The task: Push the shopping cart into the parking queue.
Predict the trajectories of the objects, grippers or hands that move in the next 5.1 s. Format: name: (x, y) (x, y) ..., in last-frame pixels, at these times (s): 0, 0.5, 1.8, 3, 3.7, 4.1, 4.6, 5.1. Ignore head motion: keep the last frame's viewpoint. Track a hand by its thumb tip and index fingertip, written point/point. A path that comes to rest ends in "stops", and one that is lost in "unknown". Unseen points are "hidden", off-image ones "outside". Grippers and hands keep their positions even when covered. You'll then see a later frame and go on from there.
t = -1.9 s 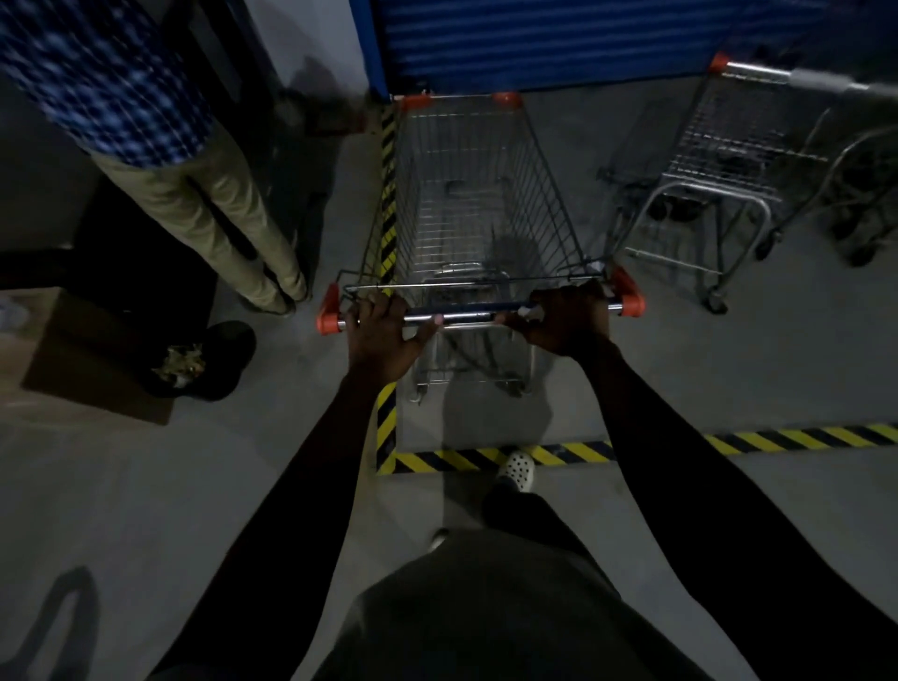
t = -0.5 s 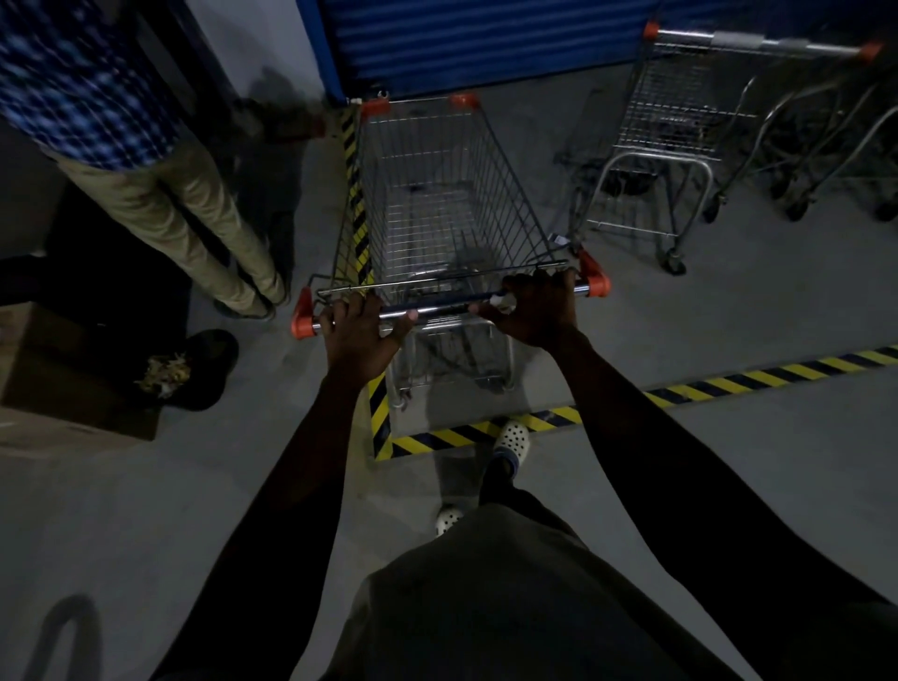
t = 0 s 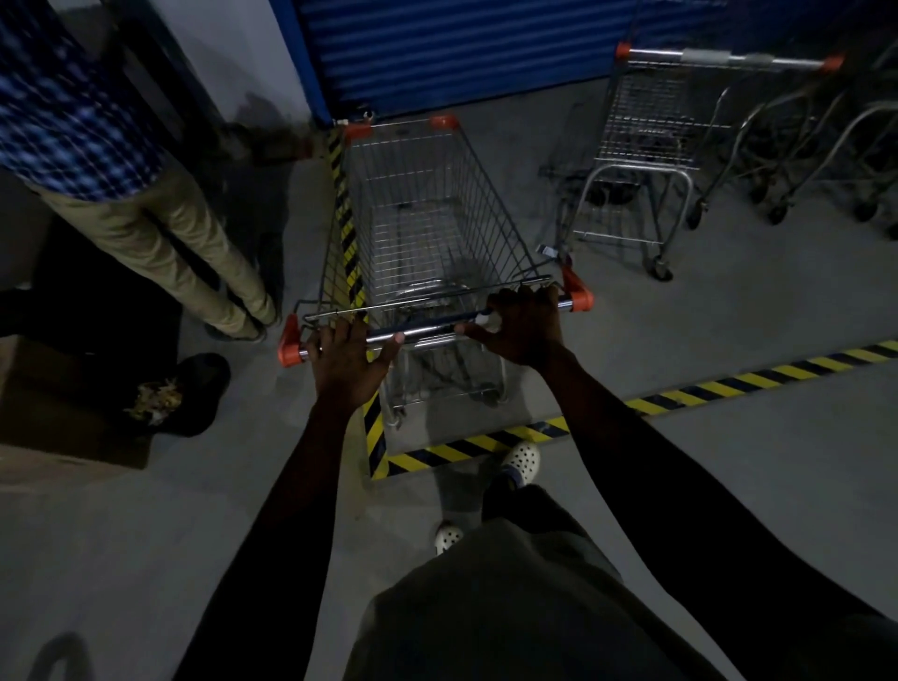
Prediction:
wire shopping cart with white handle label: (659, 119) (659, 119) (721, 15) (628, 6) (586, 40) (591, 60) (607, 113) (628, 156)
left hand: (396, 338)/(363, 338) (511, 274)/(490, 276) (735, 43)/(722, 37) (647, 12)/(615, 40) (618, 53)/(578, 89) (632, 79)/(584, 117) (658, 153)/(610, 186) (678, 220)/(632, 249)
right hand: (461, 328)/(497, 318) (536, 284)/(543, 272) (768, 60)/(779, 54) (686, 13)/(692, 29) (658, 52)/(670, 65) (674, 74)/(678, 91) (710, 141)/(719, 149) (740, 202)/(756, 208)

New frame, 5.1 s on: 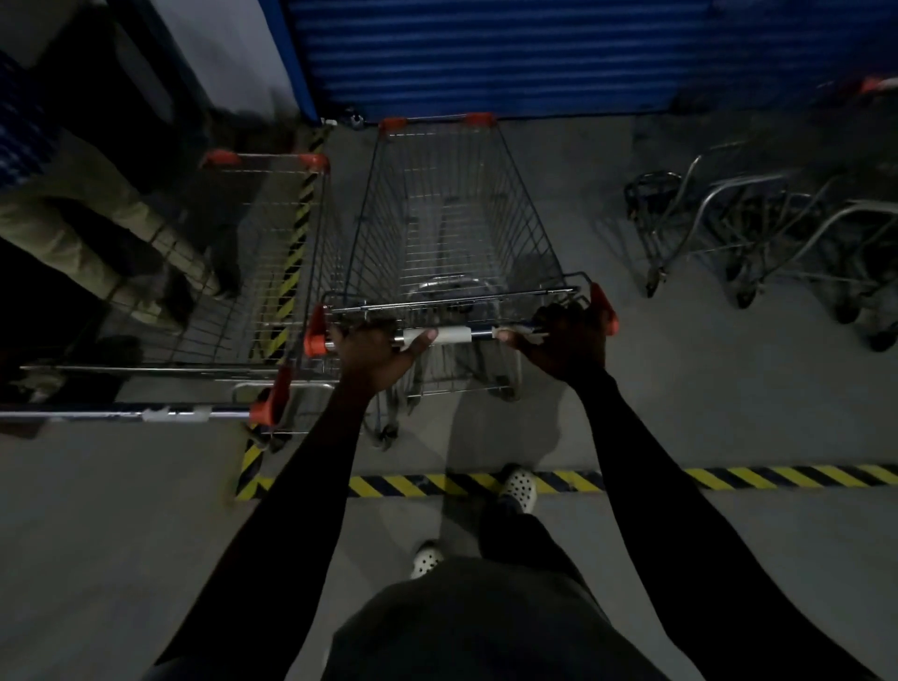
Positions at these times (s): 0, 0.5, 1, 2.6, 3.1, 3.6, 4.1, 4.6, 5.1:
wire shopping cart with white handle label: (449, 241) (441, 294) (440, 312) (435, 305) (433, 306) (434, 308) (439, 299) (445, 269) (471, 195)
left hand: (432, 336)/(389, 355) (423, 395)/(378, 411) (418, 413)/(380, 416) (251, 406)/(289, 369) (260, 401)/(289, 370) (393, 411)/(387, 411) (404, 396)/(400, 394) (414, 368)/(410, 365) (428, 271)/(420, 277)
right hand: (503, 330)/(538, 335) (500, 397)/(541, 393) (497, 413)/(541, 413) (494, 419)/(536, 415) (497, 420)/(536, 418) (499, 420)/(539, 412) (501, 408)/(540, 404) (506, 372)/(546, 368) (510, 278)/(545, 281)

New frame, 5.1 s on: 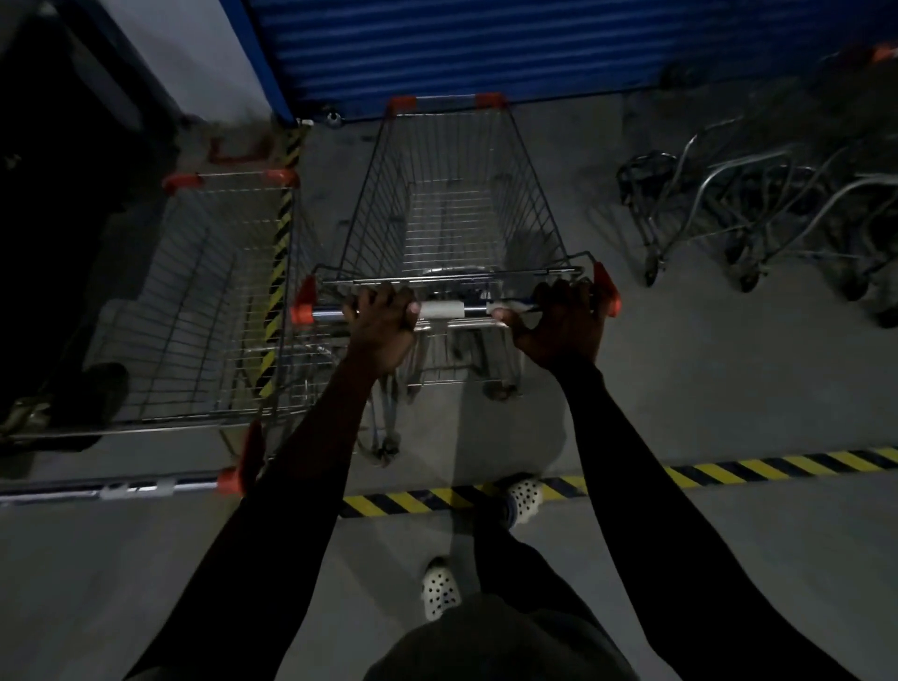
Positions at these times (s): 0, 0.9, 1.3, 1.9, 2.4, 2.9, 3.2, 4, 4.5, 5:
wire shopping cart with white handle label: (452, 218) (475, 126) (473, 147) (453, 255) (434, 330) (433, 359) stops
left hand: (410, 305)/(402, 309) (445, 198)/(432, 205) (441, 233)/(427, 242) (426, 355)/(415, 354) (411, 444)/(402, 436) (404, 471)/(400, 458) (402, 472)/(400, 459) stops
right hand: (500, 307)/(539, 306) (515, 189)/(549, 191) (513, 231)/(549, 237) (510, 357)/(557, 353) (509, 447)/(558, 433) (505, 469)/(557, 461) (506, 469)/(556, 460) (515, 471)/(551, 466) (514, 469)/(551, 464) (514, 476)/(551, 473)

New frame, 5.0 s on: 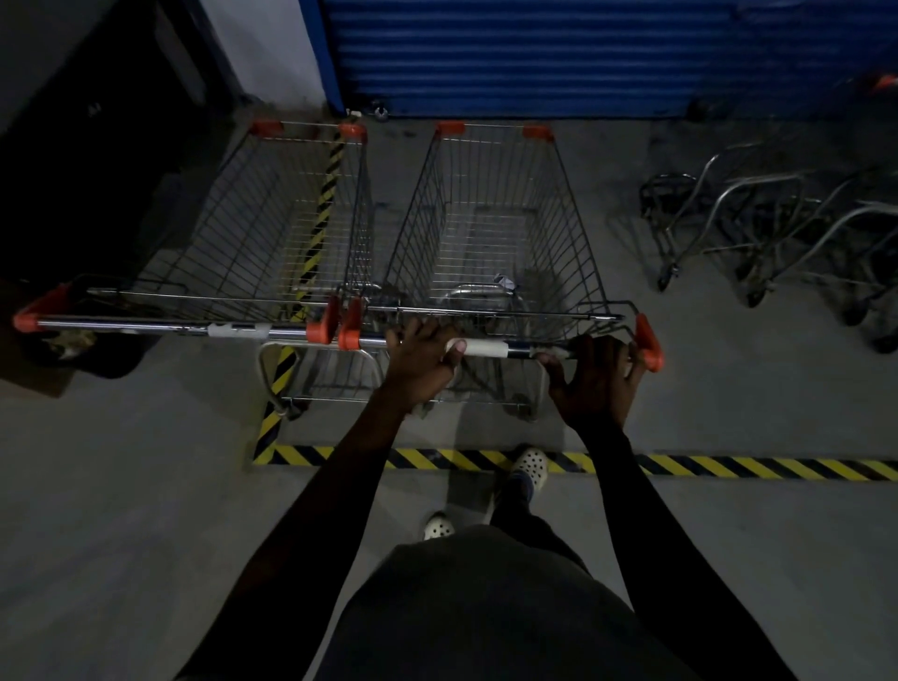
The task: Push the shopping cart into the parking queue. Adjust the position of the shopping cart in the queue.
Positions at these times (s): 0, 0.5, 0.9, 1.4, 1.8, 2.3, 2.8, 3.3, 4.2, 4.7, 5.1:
wire shopping cart with white handle label: (491, 248) (484, 248) (482, 248) (480, 249) (478, 247) (480, 250) (480, 248) (484, 248) (482, 246) (489, 243) (444, 278)
left hand: (457, 342)/(452, 343) (454, 343)/(451, 339) (367, 345)/(377, 340) (301, 335)/(327, 312) (301, 335)/(328, 311) (326, 337)/(316, 330) (470, 344)/(463, 342) (483, 348)/(482, 341) (472, 343)/(465, 342) (514, 360)/(513, 332) (659, 358)/(659, 328)
right hand: (551, 352)/(581, 354) (548, 352)/(579, 354) (550, 354)/(582, 355) (548, 353)/(580, 358) (547, 353)/(581, 357) (547, 354)/(581, 358) (547, 354)/(578, 358) (524, 359)/(556, 342) (528, 356)/(555, 345) (554, 365)/(588, 342) (681, 372)/(714, 365)

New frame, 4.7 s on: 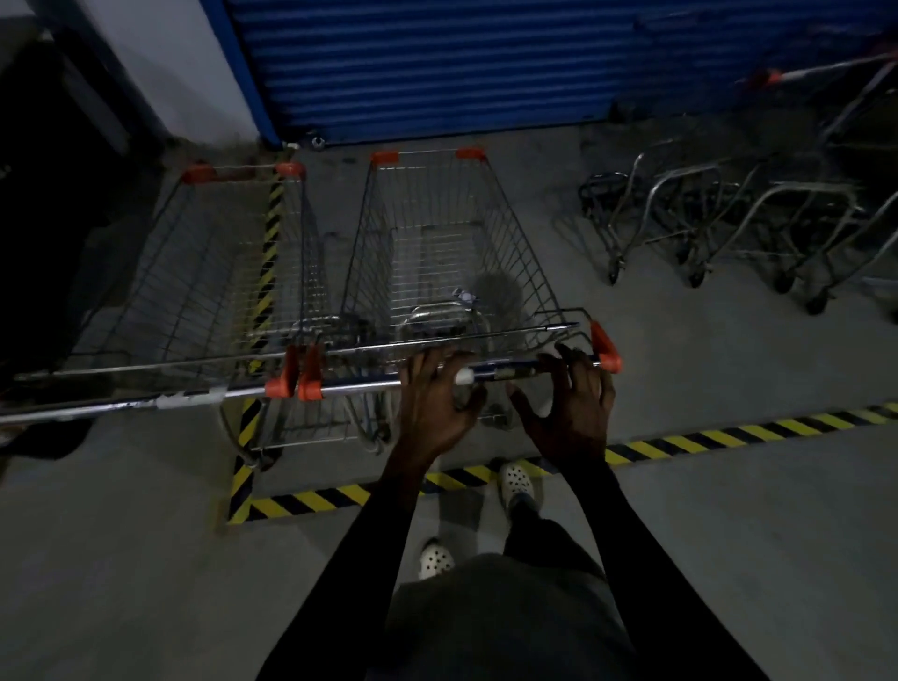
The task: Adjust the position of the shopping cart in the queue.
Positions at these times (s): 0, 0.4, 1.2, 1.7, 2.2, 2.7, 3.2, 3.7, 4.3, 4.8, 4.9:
wire shopping cart with white handle label: (438, 274) (385, 307) stops
wire shopping cart with orange corners: (666, 133) (666, 133) (666, 133) (666, 133) (666, 133) (807, 13) (777, 23) (760, 42) (717, 26) outside outside
left hand: (480, 386)/(475, 358) (616, 363)/(611, 334) (766, 300)/(760, 294) (812, 170)/(779, 188) (816, 102)/(821, 94) (807, 71)/(776, 81) (768, 65)/(727, 78) (737, 99)/(710, 101) (697, 77)/(666, 86) (662, 40)/(622, 62) (654, 39)/(617, 60)
right hand: (519, 385)/(548, 357) (638, 372)/(667, 360) (811, 330)/(831, 325) (830, 213)/(841, 213) (832, 137)/(833, 141) (844, 60)/(849, 53) (797, 70)/(792, 81) (792, 88)/(788, 105) (735, 80)/(741, 86) (691, 45)/(693, 55) (683, 43)/(687, 55)

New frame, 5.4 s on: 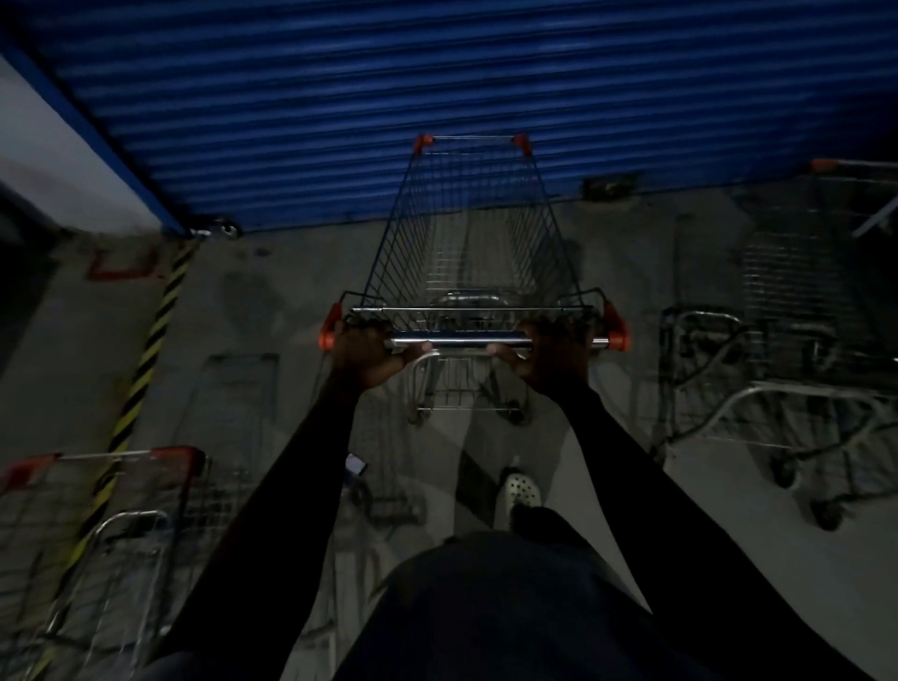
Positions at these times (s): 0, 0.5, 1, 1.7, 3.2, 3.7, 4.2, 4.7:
wire shopping cart with orange corners: (471, 253) (462, 318) (453, 427) (459, 579) outside outside outside outside
left hand: (427, 346)/(389, 343) (402, 483)/(359, 464) outside outside outside outside outside outside
right hand: (490, 346)/(520, 342) (484, 484)/(521, 461) outside outside outside outside outside outside

